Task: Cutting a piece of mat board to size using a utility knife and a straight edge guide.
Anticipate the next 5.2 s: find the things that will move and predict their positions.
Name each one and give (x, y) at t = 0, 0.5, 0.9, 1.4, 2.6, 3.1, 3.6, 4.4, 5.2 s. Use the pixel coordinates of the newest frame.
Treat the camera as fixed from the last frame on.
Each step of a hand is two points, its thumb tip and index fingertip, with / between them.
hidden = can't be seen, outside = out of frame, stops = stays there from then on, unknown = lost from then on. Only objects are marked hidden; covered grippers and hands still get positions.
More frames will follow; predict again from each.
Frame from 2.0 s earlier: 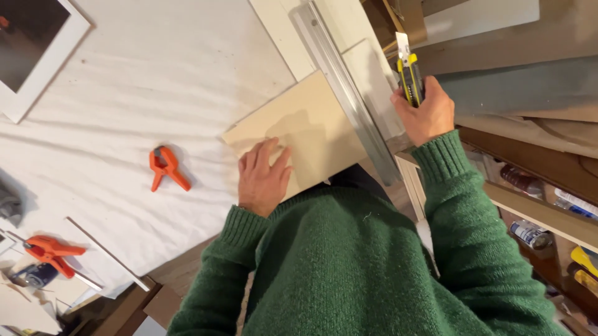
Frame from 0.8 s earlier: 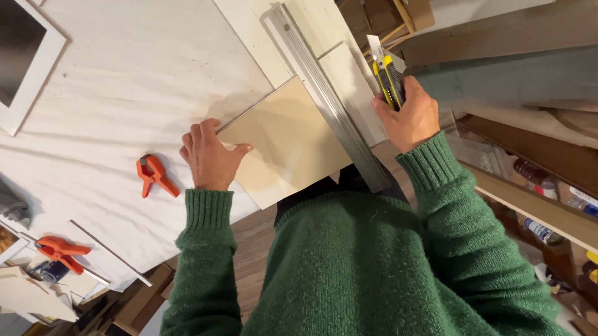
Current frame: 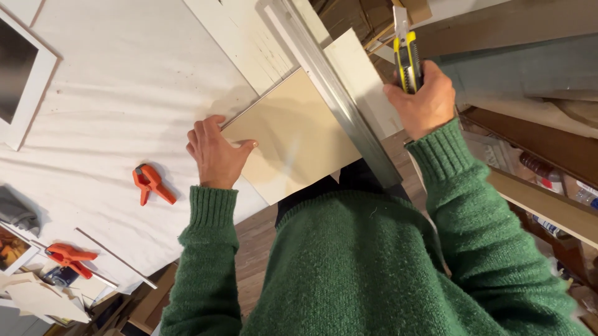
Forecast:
yellow and black utility knife: (407, 58) (421, 51) (418, 51) (410, 56) (378, 46) (370, 47) (369, 48) (363, 45) (381, 68)
metal straight edge: (335, 93) (335, 93) (346, 86) (346, 84) (347, 79) stops
beige mat board: (292, 136) (303, 129) (301, 120) (304, 120) (297, 119) stops
wide white board offcut: (364, 81) (376, 72) (371, 69) (371, 74) (388, 62) stops
left hand: (254, 145)/(220, 118) (259, 134)/(219, 106) (367, 113)/(342, 77) (367, 110)/(347, 77) (368, 112)/(347, 71) stops
right hand: (388, 88)/(405, 81) (402, 76)/(417, 70) (396, 75)/(410, 72) (388, 78)/(395, 72) (383, 64)/(379, 29) (375, 64)/(369, 36) (374, 66)/(368, 36) (366, 56)/(362, 34) (388, 77)/(380, 57)

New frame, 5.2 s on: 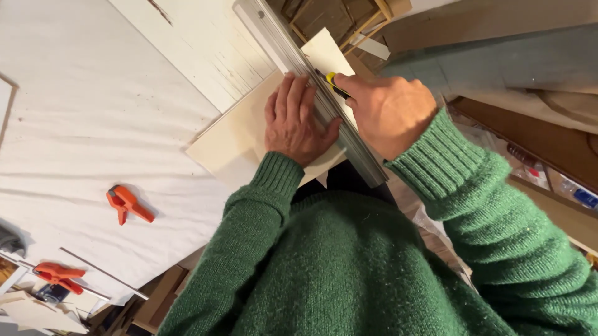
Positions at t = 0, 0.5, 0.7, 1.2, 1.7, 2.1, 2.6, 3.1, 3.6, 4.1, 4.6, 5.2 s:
yellow and black utility knife: (340, 87) (352, 108) (355, 112) (361, 124) (370, 130) (377, 143) (374, 139) (373, 142) (451, 238) (423, 59) (292, 35) (401, 51)
metal straight edge: (316, 91) (318, 94) (319, 94) (317, 94) (321, 92) (321, 91) (319, 89) (321, 93) (325, 92) (314, 106) (320, 114) (376, 118)
beige mat board: (268, 136) (270, 137) (269, 137) (270, 137) (274, 135) (274, 134) (273, 133) (274, 139) (282, 139) (261, 163) (229, 181) (212, 218)
wide white board offcut: (332, 63) (332, 63) (332, 63) (332, 63) (332, 63) (332, 63) (332, 63) (332, 63) (332, 63) (332, 63) (292, 148) (288, 239)
left hand: (337, 121)/(312, 85) (335, 121)/(311, 85) (335, 122)/(310, 86) (334, 123)/(311, 87) (336, 121)/(314, 85) (337, 118)/(312, 86) (338, 121)/(315, 85) (338, 120)/(316, 83) (340, 118)/(313, 84) (336, 116)/(306, 89) (307, 205)/(311, 193) (288, 197)/(296, 190)
right hand: (348, 96)/(338, 76) (363, 118)/(350, 100) (365, 120)/(354, 104) (374, 131)/(362, 112) (376, 139)/(368, 120) (392, 147)/(380, 134) (389, 142)/(377, 133) (388, 143)/(379, 136) (461, 209)/(467, 206) (410, 92)/(438, 68) (298, 67)/(308, 27) (390, 86)/(413, 75)

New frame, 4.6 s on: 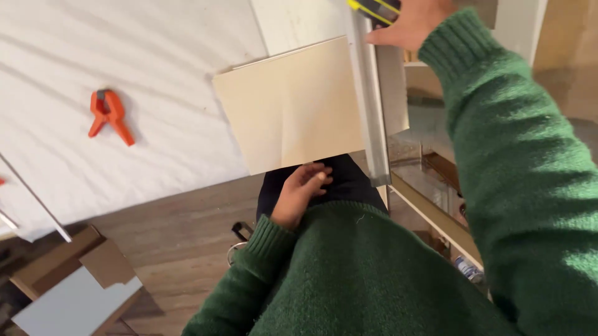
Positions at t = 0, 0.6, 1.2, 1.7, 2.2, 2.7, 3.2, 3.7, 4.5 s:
yellow and black utility knife: (376, 8) (472, 61) (364, 143) (332, 150) (348, 153) (345, 153) (327, 160) (339, 144) (340, 140)
metal straight edge: (370, 91) (423, 114) (304, 172) (272, 169) (272, 165) (169, 139) (151, 167) stops
beige mat board: (295, 105) (304, 119) (227, 149) (203, 165) (198, 157) (198, 157) (214, 160) (233, 157) (238, 157)
wide white board offcut: (393, 89) (418, 148) (288, 205) (233, 214) (208, 227) (208, 227) (230, 232) (239, 227) (239, 224)
left hand: (320, 176)/(324, 167) (308, 160)/(316, 157) (240, 161)/(250, 160) (211, 172)/(195, 159) (225, 186)/(226, 170) (179, 193)/(166, 181) (240, 203)/(231, 191) (248, 185)/(239, 174) (245, 177)/(241, 171)
right hand: (369, 39)/(390, 9) (447, 89)/(468, 88) (342, 156)/(351, 156) (314, 156)/(323, 156) (330, 159)/(333, 152) (330, 166)/(333, 160) (314, 176)/(326, 171) (326, 160)/(336, 155) (327, 156)/(335, 152)

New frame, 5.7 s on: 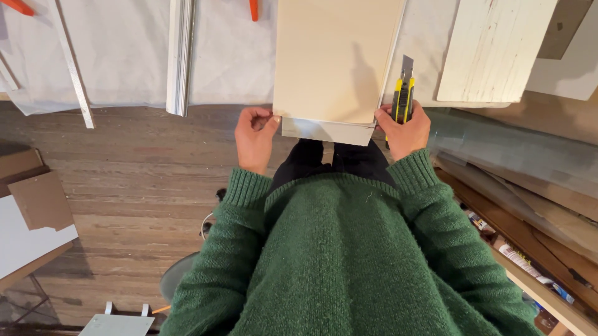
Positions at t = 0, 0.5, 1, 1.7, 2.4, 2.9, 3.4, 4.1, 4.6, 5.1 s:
yellow and black utility knife: (403, 98) (425, 120) (391, 155) (350, 142) (362, 139) (362, 140) (365, 142) (439, 159) (433, 167) (426, 177)
beige mat board: (335, 54) (334, 53) (333, 60) (323, 65) (328, 60) (325, 60) (330, 62) (330, 47) stops
wide white board offcut: (327, 131) (327, 129) (321, 133) (311, 133) (320, 133) (318, 132) (319, 134) (297, 131) (291, 127) (219, 142)
left hand: (275, 117)/(267, 114) (289, 124)/(274, 114) (290, 123)/(289, 109) (286, 113)/(288, 109) (285, 116)/(287, 112) (281, 116)/(284, 111) (281, 116)/(284, 112) (246, 111)/(253, 110) (241, 113)/(246, 112) (179, 147)/(185, 140)
right hand: (380, 110)/(388, 109) (410, 126)/(414, 130) (391, 162)/(396, 157) (353, 161)/(348, 131) (365, 156)/(365, 129) (363, 155)/(366, 130) (367, 157)/(370, 132) (436, 170)/(442, 156) (432, 174)/(437, 160) (426, 181)/(430, 171)

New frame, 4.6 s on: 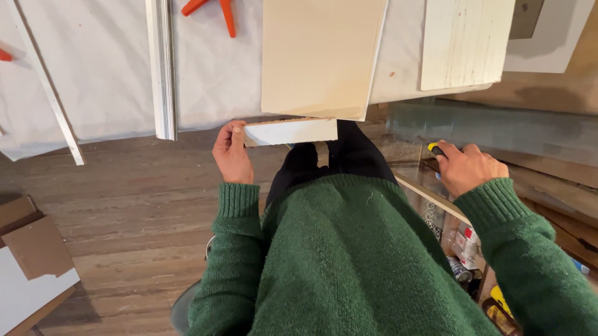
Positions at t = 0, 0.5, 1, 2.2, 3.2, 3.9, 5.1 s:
yellow and black utility knife: (439, 151) (431, 162) (437, 168) (433, 169) (437, 158) (485, 56) outside
beige mat board: (320, 52) (320, 52) (320, 52) (320, 52) (320, 52) (320, 52) (321, 9)
wide white board offcut: (291, 132) (229, 159) (8, 98) (49, 123) (218, 266) (262, 207) hidden
long thin white strip: (48, 84) (48, 84) (48, 84) (26, 83) (219, 258) (256, 215) hidden
left hand: (237, 127)/(241, 125) (180, 171)/(185, 163) (22, 155)/(5, 152) (85, 160)/(57, 151) (237, 263)/(219, 273) (241, 205)/(244, 206) (289, 131)/(292, 135)
right hand: (440, 158)/(442, 144) (434, 166)/(436, 155) (440, 170)/(442, 162) (434, 173)/(434, 163) (436, 163)/(436, 154) (481, 74)/(481, 63) outside

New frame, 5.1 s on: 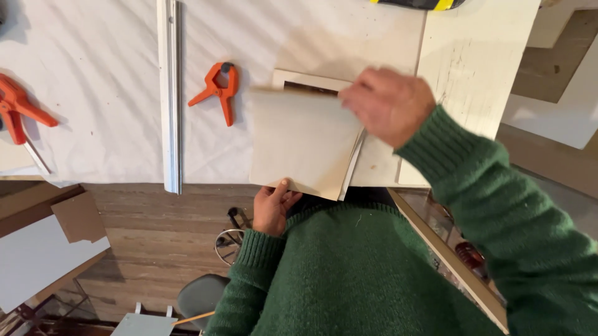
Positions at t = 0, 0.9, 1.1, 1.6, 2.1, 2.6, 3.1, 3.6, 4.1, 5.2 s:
beige mat board: (304, 142) (226, 301) (195, 278) (196, 296) (216, 239) (132, 196) (56, 117) (67, 110) (60, 118) (68, 107)
white-bordered photo print: (313, 87) (313, 87) (313, 87) (313, 87) (313, 87) (313, 87) (313, 87) (348, 112) (331, 110) (406, 119)
left hand: (283, 181)/(286, 182) (248, 218)/(252, 208) (235, 233)/(239, 222) (216, 212)/(209, 207) (208, 195)/(203, 177) (130, 156)/(121, 152) (113, 155)/(116, 145) (109, 149)/(111, 140) (104, 160)/(109, 152) (102, 151)/(109, 146)
right hand: (349, 95)/(351, 87) (305, 326)/(285, 322) (293, 218)/(285, 214) (309, 190)/(305, 192) (332, 156)/(322, 129) (259, 134)/(251, 124) (340, 209)/(340, 204) (392, 166)/(376, 164) (371, 130)/(362, 117) (372, 166)/(368, 160)

